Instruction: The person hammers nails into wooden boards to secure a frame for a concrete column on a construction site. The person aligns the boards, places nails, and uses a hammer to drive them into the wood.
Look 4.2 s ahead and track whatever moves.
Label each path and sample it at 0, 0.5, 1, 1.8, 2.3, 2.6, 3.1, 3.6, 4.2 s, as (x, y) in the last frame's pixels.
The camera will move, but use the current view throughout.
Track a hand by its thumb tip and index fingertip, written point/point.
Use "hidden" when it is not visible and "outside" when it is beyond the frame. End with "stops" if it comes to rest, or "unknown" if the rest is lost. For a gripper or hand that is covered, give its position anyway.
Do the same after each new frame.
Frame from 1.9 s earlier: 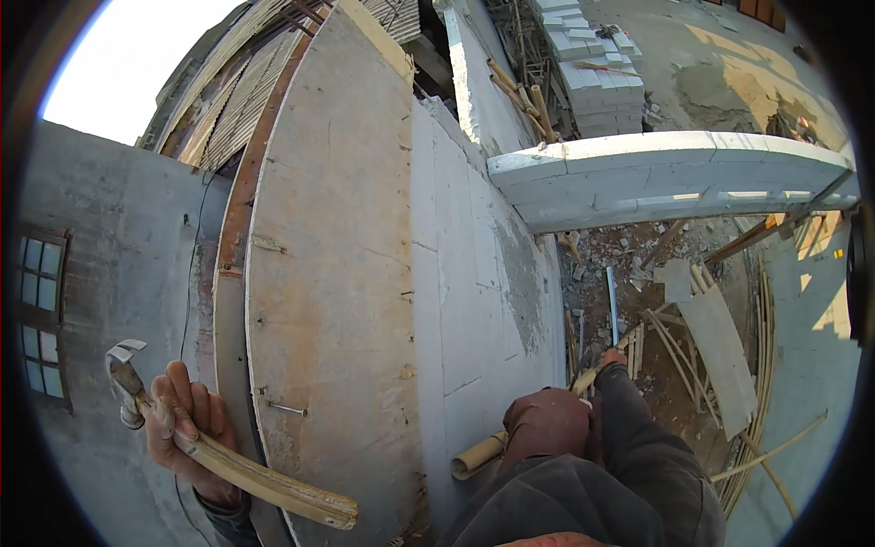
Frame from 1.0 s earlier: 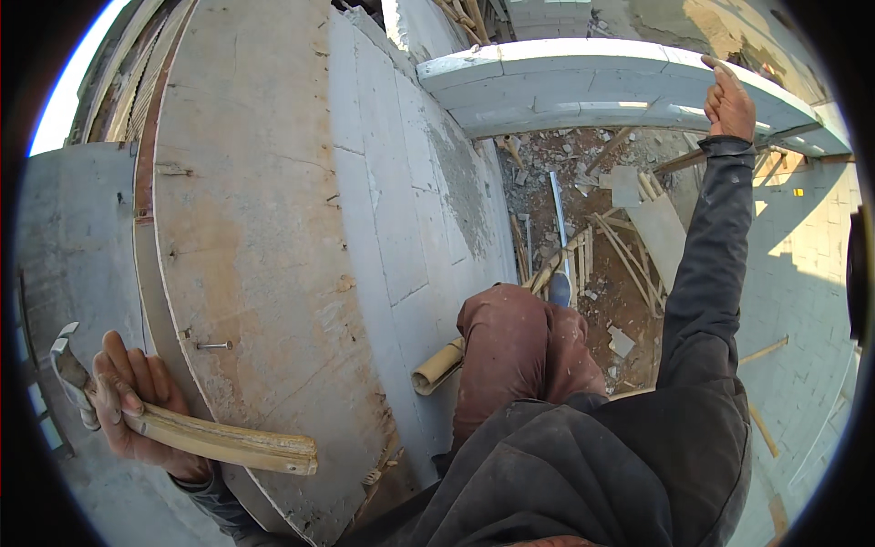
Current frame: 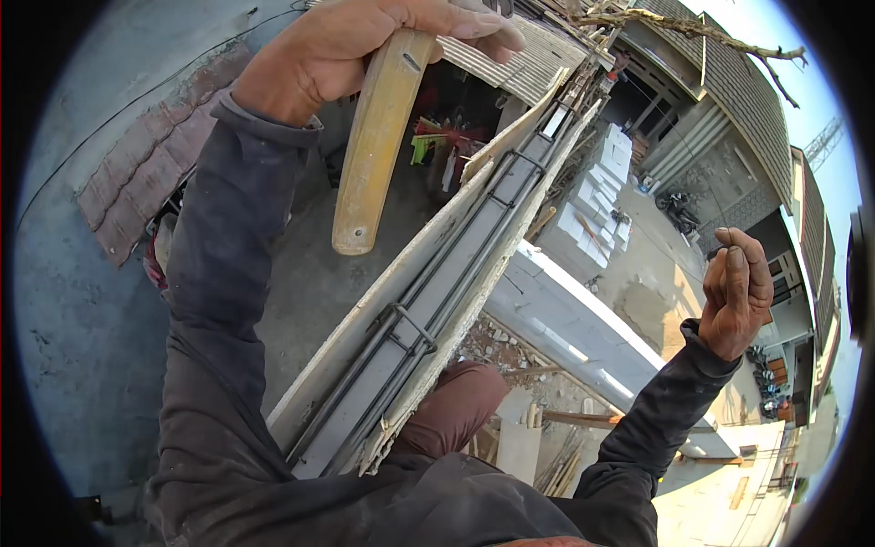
claw hammer with wooden handle: (390, 89) (393, 136) (430, 194) (459, 224) (463, 218) (472, 201) (469, 207) (443, 252) (477, 196)
thin tie wire: hidden hidden hidden (529, 163) (536, 163) (533, 167) (527, 173) (522, 179) (503, 166)
left hand: (490, 18)/(495, 39) (439, 109)/(445, 111) (445, 157)/(445, 160) (475, 214)/(474, 209) (479, 221)/(485, 210) (478, 227)/(480, 218) (483, 229)/(485, 222) (470, 239)/(470, 235) (474, 224)/(477, 217)
right hand: (736, 251)/(726, 231) (693, 143)/(679, 136) (633, 101)/(633, 101) (547, 104)/(551, 109) (556, 104)/(556, 108) (550, 88)/(549, 90) (555, 102)/(553, 105) (552, 108)/(553, 111) (521, 116)/(524, 115)

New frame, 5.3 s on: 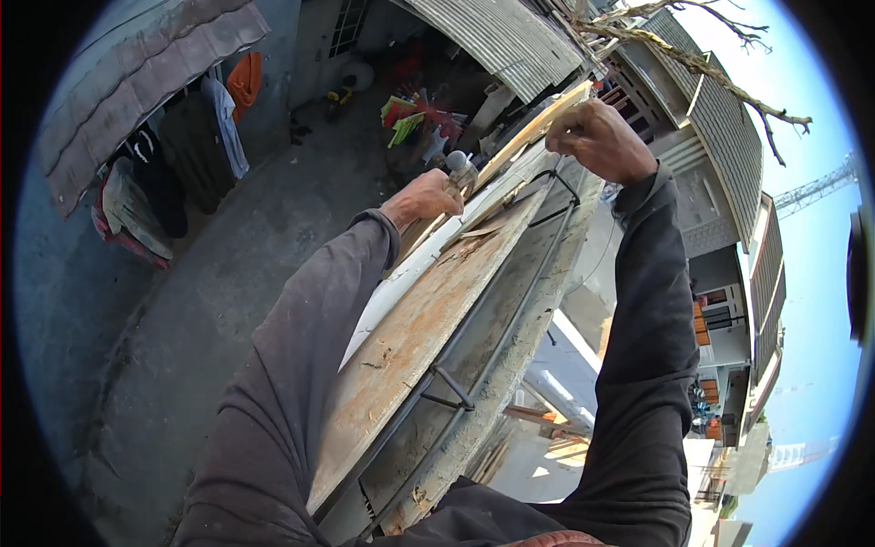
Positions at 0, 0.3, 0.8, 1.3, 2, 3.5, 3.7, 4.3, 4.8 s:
claw hammer with wooden handle: (451, 185) (436, 224) (425, 213) (405, 165) (487, 135) (532, 168) (538, 165) (547, 171) (549, 170)
thin tie wire: hidden hidden hidden hidden hidden (545, 208) (545, 210) (557, 220) (483, 225)
left hand: (464, 210)/(461, 203) (463, 223)/(459, 222) (460, 204)/(453, 204) (458, 143)/(444, 156) (508, 172)/(507, 172) (542, 231)/(489, 169) (544, 225)/(495, 164) (543, 219)/(501, 167) (543, 218)/(504, 167)
right hand: (573, 142)/(565, 141) (564, 145)/(562, 146) (570, 146)/(568, 139) (571, 168)/(562, 157) (594, 177)/(587, 169) (558, 219)/(543, 215) (559, 219)/(540, 219) (568, 243)/(549, 245) (455, 279)/(452, 279)

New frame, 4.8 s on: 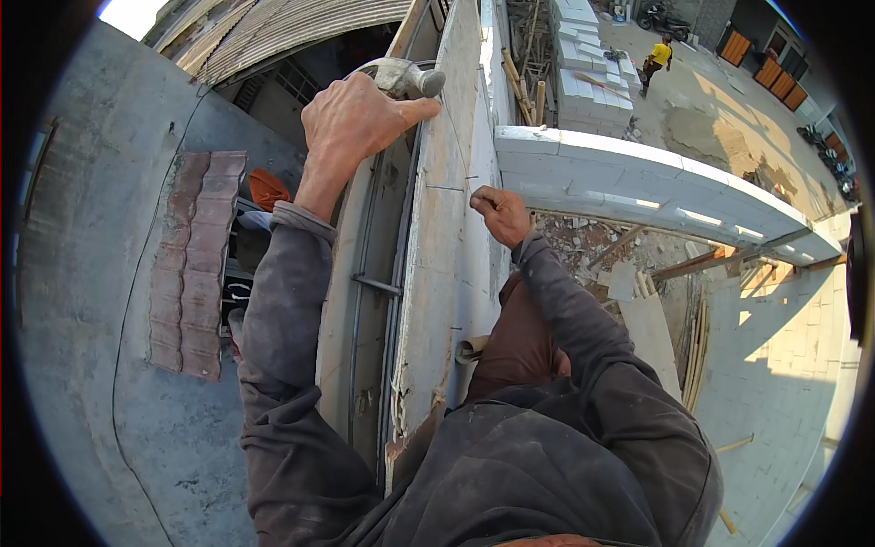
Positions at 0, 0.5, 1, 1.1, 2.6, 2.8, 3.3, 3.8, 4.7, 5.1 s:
claw hammer with wooden handle: (401, 81) (399, 81) (406, 78) (411, 76) (411, 85) (408, 88) (410, 86) (249, 97) (609, 183) (553, 225)
thin tie wire: (458, 144) (462, 140) (465, 132) (469, 134) (474, 150) (472, 163) (476, 173) hidden hidden (458, 154)
left hand: (431, 112)/(379, 113) (427, 110)/(375, 107) (432, 109)/(378, 109) (438, 111)/(385, 110) (440, 112)/(384, 117) (435, 115)/(383, 120) (438, 111)/(385, 115) (279, 44)/(255, 88) (393, 39)/(359, 54) (449, 96)/(390, 82)
right hand: (475, 200)/(476, 201) (480, 191)/(483, 195) (486, 155)/(483, 160) (488, 165)/(484, 170) (489, 162)/(490, 166) (476, 194)/(476, 200) (487, 219)/(495, 198) (512, 178)/(509, 158) (574, 197)/(590, 167) (538, 235)/(538, 233)

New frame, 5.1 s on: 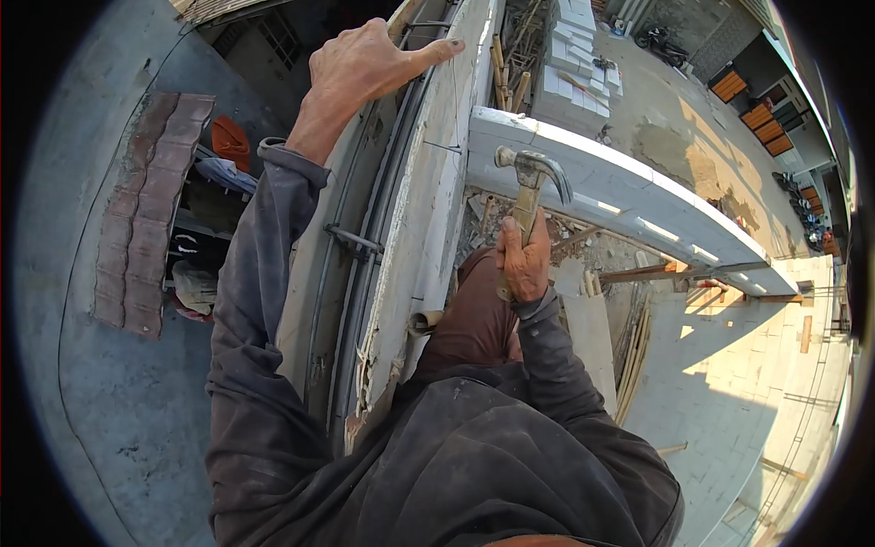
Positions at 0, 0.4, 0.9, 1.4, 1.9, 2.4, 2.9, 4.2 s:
claw hammer with wooden handle: (525, 208) (488, 197) (477, 189) (482, 195) outside (340, 56) (381, 84) hidden
left hand: (449, 62)/(388, 39) (445, 72)/(387, 58) (441, 67)/(384, 64) (446, 61)/(389, 57) (316, 179)/(356, 187) (367, 202)/(382, 207) (369, 207)/(387, 200) (213, 171)/(290, 117)
right hand: (509, 216)/(509, 213) (470, 201)/(483, 190) (460, 194)/(471, 192) (458, 208)/(466, 205) (573, 5)/outside (355, 34)/(337, 44) (373, 62)/(372, 68) (300, 60)/(314, 68)

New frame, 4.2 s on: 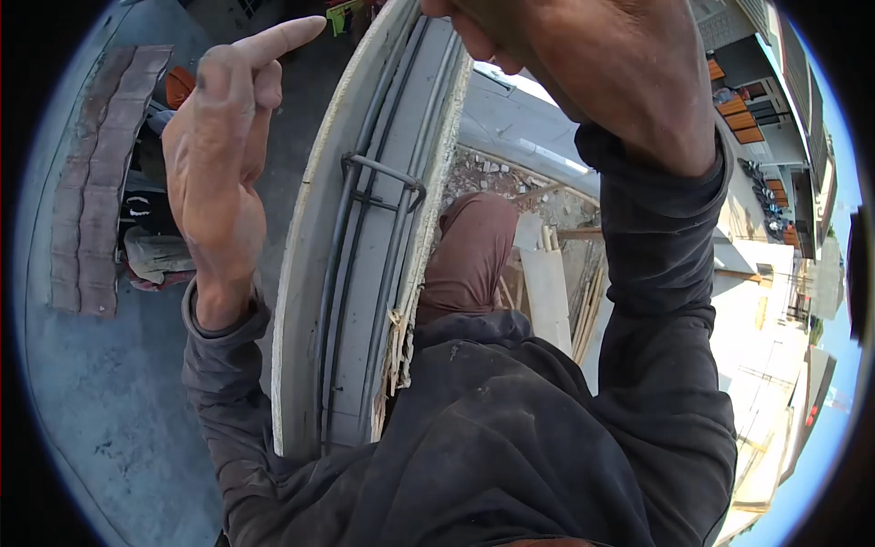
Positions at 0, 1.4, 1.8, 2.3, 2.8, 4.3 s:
claw hammer with wooden handle: hidden (202, 229) hidden hidden hidden (125, 100)
left hand: (192, 72)/(297, 23) (109, 71)/(157, 149) (79, 89)/(118, 204) (123, 85)/(143, 146) unknown
right hand: outside (432, 261)/(438, 248) (434, 234)/(457, 229) (432, 265)/(437, 266) (434, 269)/(438, 272) unknown

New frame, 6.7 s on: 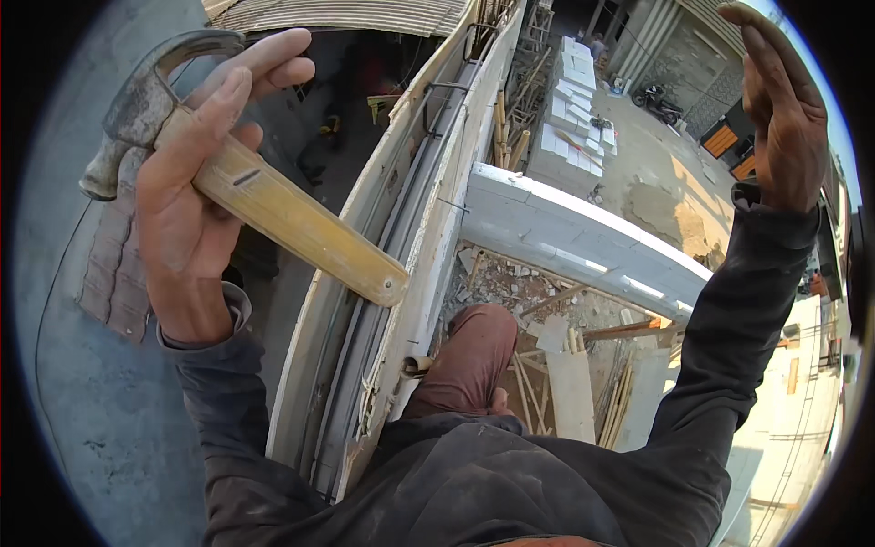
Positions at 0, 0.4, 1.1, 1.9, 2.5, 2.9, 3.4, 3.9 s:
claw hammer with wooden handle: (239, 185) (205, 145) (247, 146) (329, 208) (355, 198) (367, 217) (376, 227) (364, 220)
thin tie wire: hidden hidden hidden (423, 79) (373, 146) (393, 138) (398, 130) (380, 140)
left hand: (230, 99)/(280, 77) (188, 53)/(220, 13) (270, 117)/(288, 131) (339, 178)/(346, 179) (371, 168)/(375, 170) (381, 189)/(385, 189) (390, 199)/(394, 188) (372, 195)/(380, 183)
right hand: (757, 32)/(736, 16) outside outside outside (387, 131)/(385, 123) (407, 83)/(405, 88) (412, 61)/(410, 66) (370, 94)/(387, 90)

